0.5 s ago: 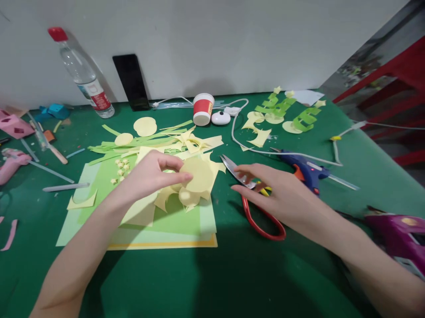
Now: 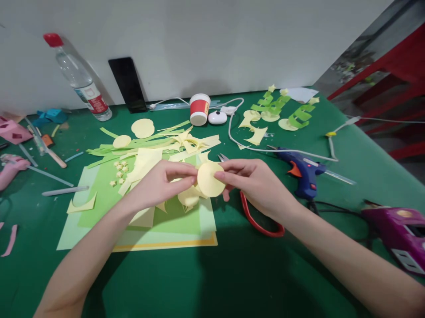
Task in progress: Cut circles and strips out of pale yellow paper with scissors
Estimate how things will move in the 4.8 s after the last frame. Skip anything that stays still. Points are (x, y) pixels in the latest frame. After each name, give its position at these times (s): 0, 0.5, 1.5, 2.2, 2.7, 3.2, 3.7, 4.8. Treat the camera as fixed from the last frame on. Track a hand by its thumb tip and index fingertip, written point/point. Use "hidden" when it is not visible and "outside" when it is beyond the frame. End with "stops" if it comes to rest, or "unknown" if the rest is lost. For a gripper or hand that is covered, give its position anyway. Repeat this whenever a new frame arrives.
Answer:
scissors with red and yellow handles: (244, 196) (244, 196) (244, 196) (244, 196) (244, 196) (244, 196) (244, 196) (247, 181)
stack of pale yellow paper circles: (211, 178) (212, 166) (217, 161) (226, 169) (230, 182) (231, 180) (231, 188) (226, 205)
left hand: (199, 179)/(208, 183) (203, 173)/(198, 150) (195, 161)/(199, 151) (203, 172)/(213, 172) (216, 185)/(221, 184) (213, 191)/(227, 189) (211, 197)/(237, 200) (212, 210)/(222, 206)
right hand: (211, 178)/(206, 176) (225, 161)/(226, 163) (240, 148)/(240, 154) (240, 159)/(241, 151) (234, 167)/(231, 159) (241, 178)/(246, 190) (246, 183)/(254, 199) (260, 202)/(252, 179)

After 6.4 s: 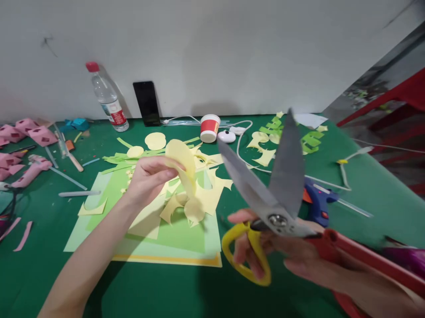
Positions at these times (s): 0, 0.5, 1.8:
scissors with red and yellow handles: (278, 221) (261, 233) hidden
stack of pale yellow paper circles: (181, 163) (179, 161) (201, 188)
left hand: (177, 173)/(179, 170) (173, 174)/(178, 168) (189, 193)/(209, 202)
right hand: (288, 255)/(239, 220) (270, 266)/(232, 230) unknown

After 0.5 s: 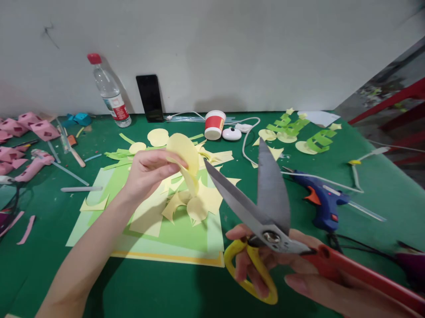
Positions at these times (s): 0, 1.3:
stack of pale yellow paper circles: (184, 159) (207, 188)
left hand: (177, 172)/(183, 166) (194, 193)/(216, 203)

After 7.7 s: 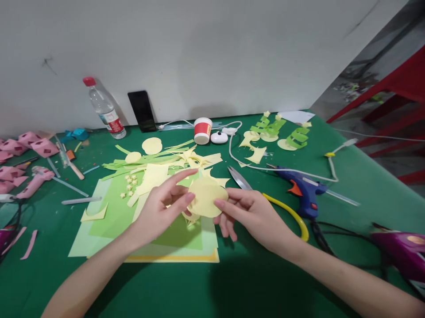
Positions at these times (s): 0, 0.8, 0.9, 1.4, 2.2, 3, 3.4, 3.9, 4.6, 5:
stack of pale yellow paper circles: (208, 197) (198, 221) (199, 228) (165, 180) (133, 152) (136, 155) stops
pale yellow paper sheet with curved cutouts: (200, 193) (200, 193) (200, 193) (200, 193) (200, 193) (200, 193) (200, 193) (205, 195) (187, 165) (179, 178)
left hand: (195, 191)/(198, 171) (228, 256)/(214, 198) (228, 269)/(216, 211) (161, 177)/(158, 177) (133, 150)/(130, 149) (139, 163)/(143, 151) (144, 157)/(144, 149) (188, 190)/(196, 189) (184, 170)/(184, 169) (177, 180)/(162, 192)
right hand: (210, 201)/(214, 218) (200, 221)/(198, 228) (199, 221)/(199, 229) (225, 231)/(226, 241) (206, 216)/(198, 216) (199, 221)/(196, 215) (210, 212)/(206, 194) (212, 209)/(208, 188) (194, 226)/(188, 203) (200, 226)/(190, 212)

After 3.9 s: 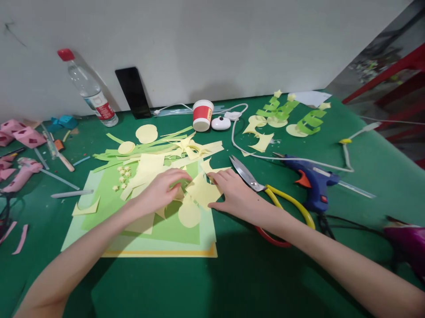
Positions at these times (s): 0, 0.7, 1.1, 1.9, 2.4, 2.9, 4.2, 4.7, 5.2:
pale yellow paper sheet with curved cutouts: (202, 190) (180, 157) (170, 172) (202, 184) (208, 192) (212, 196) (216, 188) stops
single pale yellow paper circle: (189, 214) (189, 214) (191, 215) (203, 212) (208, 214) hidden hidden hidden hidden
left hand: (183, 183)/(193, 182) (178, 162)/(178, 160) (170, 173)/(154, 187) (206, 197)/(204, 200) (187, 177)/(197, 177) (204, 200)/(196, 215) (202, 197)/(200, 223) (197, 197)/(200, 220) (201, 197)/(199, 220)
right hand: (209, 202)/(205, 180) (190, 220)/(184, 197) (196, 220)/(186, 206) (201, 207)/(203, 201) (208, 206)/(210, 203) (213, 204)/(210, 206) (215, 201)/(228, 222) (212, 199)/(229, 224) (213, 197)/(229, 227)

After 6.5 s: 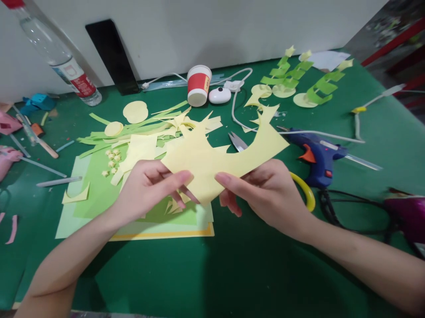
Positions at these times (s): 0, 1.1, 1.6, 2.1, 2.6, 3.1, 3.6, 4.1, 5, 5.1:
left hand: (192, 174)/(187, 194) (187, 165)/(181, 188) (194, 177)/(200, 200) (194, 179)/(198, 202) (194, 179)/(197, 202) (195, 177)/(194, 202) (193, 178)/(194, 200) (194, 178)/(195, 201) (193, 176)/(187, 198) (192, 172)/(184, 200)

